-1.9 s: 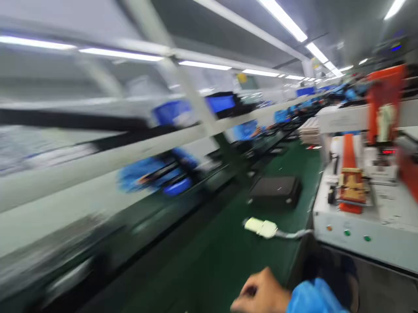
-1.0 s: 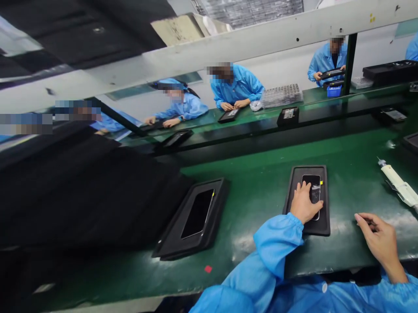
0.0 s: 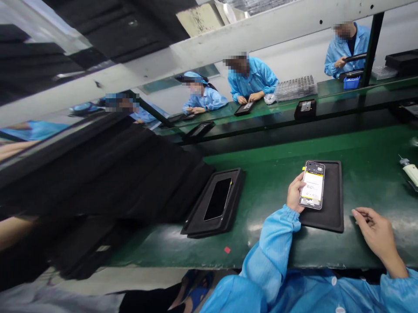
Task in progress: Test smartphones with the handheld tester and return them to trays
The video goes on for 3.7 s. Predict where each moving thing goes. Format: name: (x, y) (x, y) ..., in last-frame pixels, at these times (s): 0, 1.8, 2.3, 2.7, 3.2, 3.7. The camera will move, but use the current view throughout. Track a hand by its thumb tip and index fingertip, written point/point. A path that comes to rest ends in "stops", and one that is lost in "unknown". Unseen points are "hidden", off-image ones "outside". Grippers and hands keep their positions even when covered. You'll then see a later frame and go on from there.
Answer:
smartphone with yellow tab: (312, 185) (317, 189) (313, 194) (234, 190) (295, 184) (302, 190)
black foam tray: (323, 196) (319, 196) (310, 206) (233, 199) (295, 197) (304, 196)
left hand: (307, 185)/(308, 172) (303, 206)/(304, 197) (295, 202)/(296, 196) (214, 210)/(215, 205) (302, 201)/(296, 190) (291, 190)/(297, 185)
right hand: (355, 213)/(354, 214) (387, 193)/(388, 186) unknown

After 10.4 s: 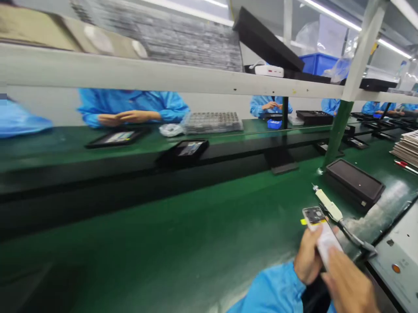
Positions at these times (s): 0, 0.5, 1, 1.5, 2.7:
smartphone with yellow tab: (323, 237) (252, 217) (248, 208) (244, 207) (271, 211)
black foam tray: (281, 160) (281, 160) (277, 162) (282, 190) (274, 207)
black foam tray holding a phone: hidden (320, 150) (320, 150) (320, 150) (305, 158)
left hand: (317, 225)/(326, 218) (234, 205)/(256, 198) (229, 198)/(251, 191) (225, 198)/(246, 190) (270, 205)/(262, 203)
right hand: (323, 281)/(321, 261) (287, 181)/(282, 174) (282, 175)/(280, 175) (292, 210)/(284, 211) (301, 170)/(298, 165)

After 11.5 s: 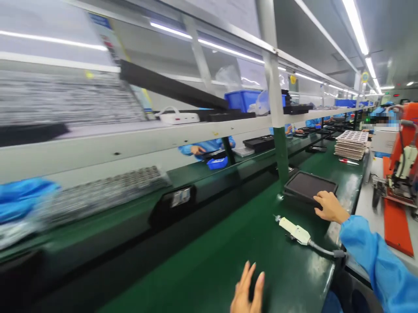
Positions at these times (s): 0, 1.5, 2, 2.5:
black foam tray holding a phone: hidden (253, 192) (255, 231) outside
right hand: (316, 208)/(313, 202) (245, 204)/(244, 201) unknown

